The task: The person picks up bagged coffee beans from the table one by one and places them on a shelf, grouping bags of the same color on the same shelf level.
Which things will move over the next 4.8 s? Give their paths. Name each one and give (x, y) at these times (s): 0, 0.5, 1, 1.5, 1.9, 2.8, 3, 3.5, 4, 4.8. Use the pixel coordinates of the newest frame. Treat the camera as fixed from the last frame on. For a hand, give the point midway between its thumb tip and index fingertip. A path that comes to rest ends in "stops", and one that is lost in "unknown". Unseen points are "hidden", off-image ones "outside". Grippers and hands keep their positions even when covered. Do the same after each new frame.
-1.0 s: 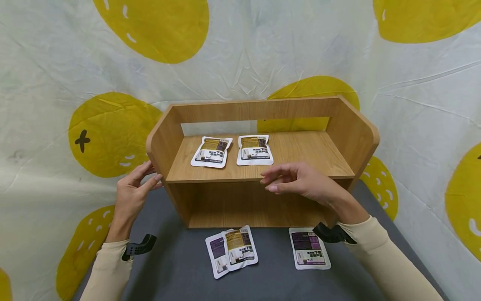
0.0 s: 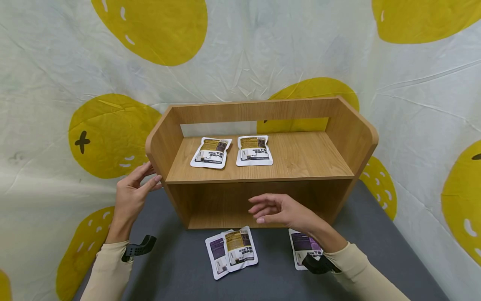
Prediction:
yellow and white coffee bag: (240, 248) (240, 248) (240, 248) (240, 248) (240, 249) (241, 256) (243, 258) (244, 260) (255, 259) (256, 261)
right hand: (258, 213) (254, 221) (252, 228) (251, 232) (246, 237) (242, 250) (242, 251) (246, 243) (252, 247) (255, 249)

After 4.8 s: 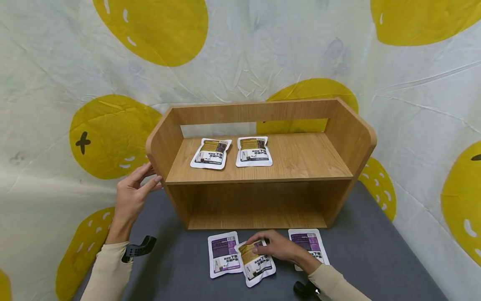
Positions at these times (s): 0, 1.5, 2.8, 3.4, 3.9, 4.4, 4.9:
yellow and white coffee bag: (256, 261) (252, 248) (250, 235) (258, 222) (265, 207) (275, 188) (285, 172)
right hand: (254, 250) (257, 241) (259, 226) (267, 212) (275, 197) (286, 180) (296, 163)

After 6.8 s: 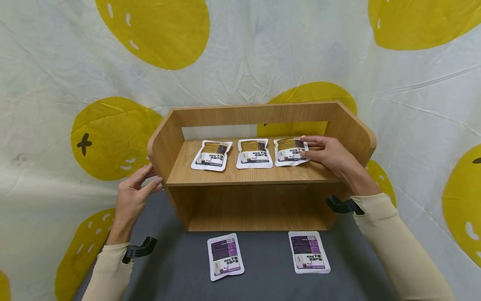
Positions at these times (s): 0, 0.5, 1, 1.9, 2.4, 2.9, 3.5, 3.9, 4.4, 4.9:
right hand: (306, 145) (309, 149) (306, 160) (295, 209) (292, 225) (293, 230) (296, 232) (301, 236) (306, 240) (307, 244)

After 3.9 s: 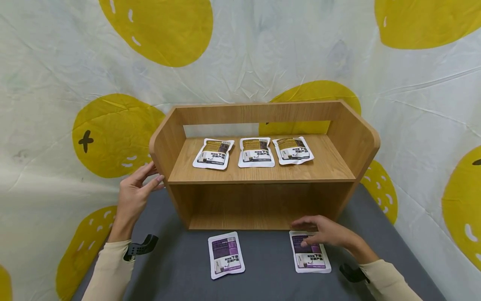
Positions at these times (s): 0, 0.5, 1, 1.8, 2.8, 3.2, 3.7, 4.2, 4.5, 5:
purple and white coffee bag: (310, 252) (310, 252) (310, 251) (301, 254) (295, 255) (283, 253) (273, 254) (264, 248) (257, 244) (246, 235)
right hand: (302, 236) (307, 240) (309, 243) (304, 248) (295, 250) (290, 254) (284, 258) (276, 253) (273, 251) (263, 243)

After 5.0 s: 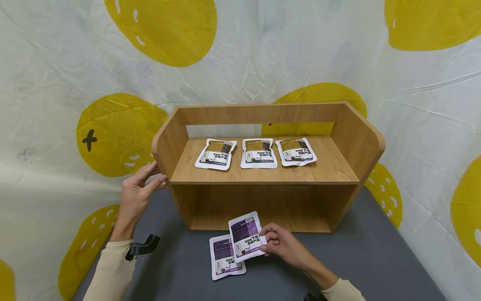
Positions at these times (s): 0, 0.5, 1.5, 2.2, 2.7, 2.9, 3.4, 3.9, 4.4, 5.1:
purple and white coffee bag: (248, 237) (236, 232) (226, 225) (219, 219) (218, 213) stops
right hand: (265, 244) (250, 242) (241, 237) (234, 237) (232, 231) (232, 228) (237, 234) (245, 245) (247, 253) (242, 259)

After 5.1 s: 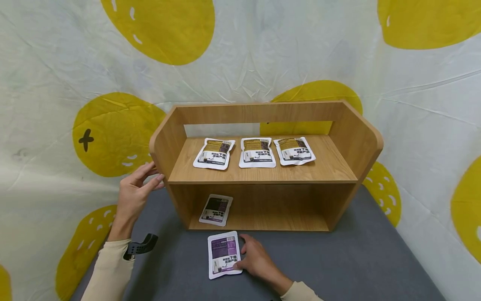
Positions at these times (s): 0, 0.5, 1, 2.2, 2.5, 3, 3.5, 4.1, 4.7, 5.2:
purple and white coffee bag: (225, 255) (230, 253) (233, 256) (239, 256) (242, 251) (248, 237) (253, 227) (252, 227) (250, 223) (251, 216)
right hand: (241, 258) (245, 255) (247, 263) (256, 258) (260, 255) (265, 242) (269, 233) (269, 237) (269, 237) (269, 232)

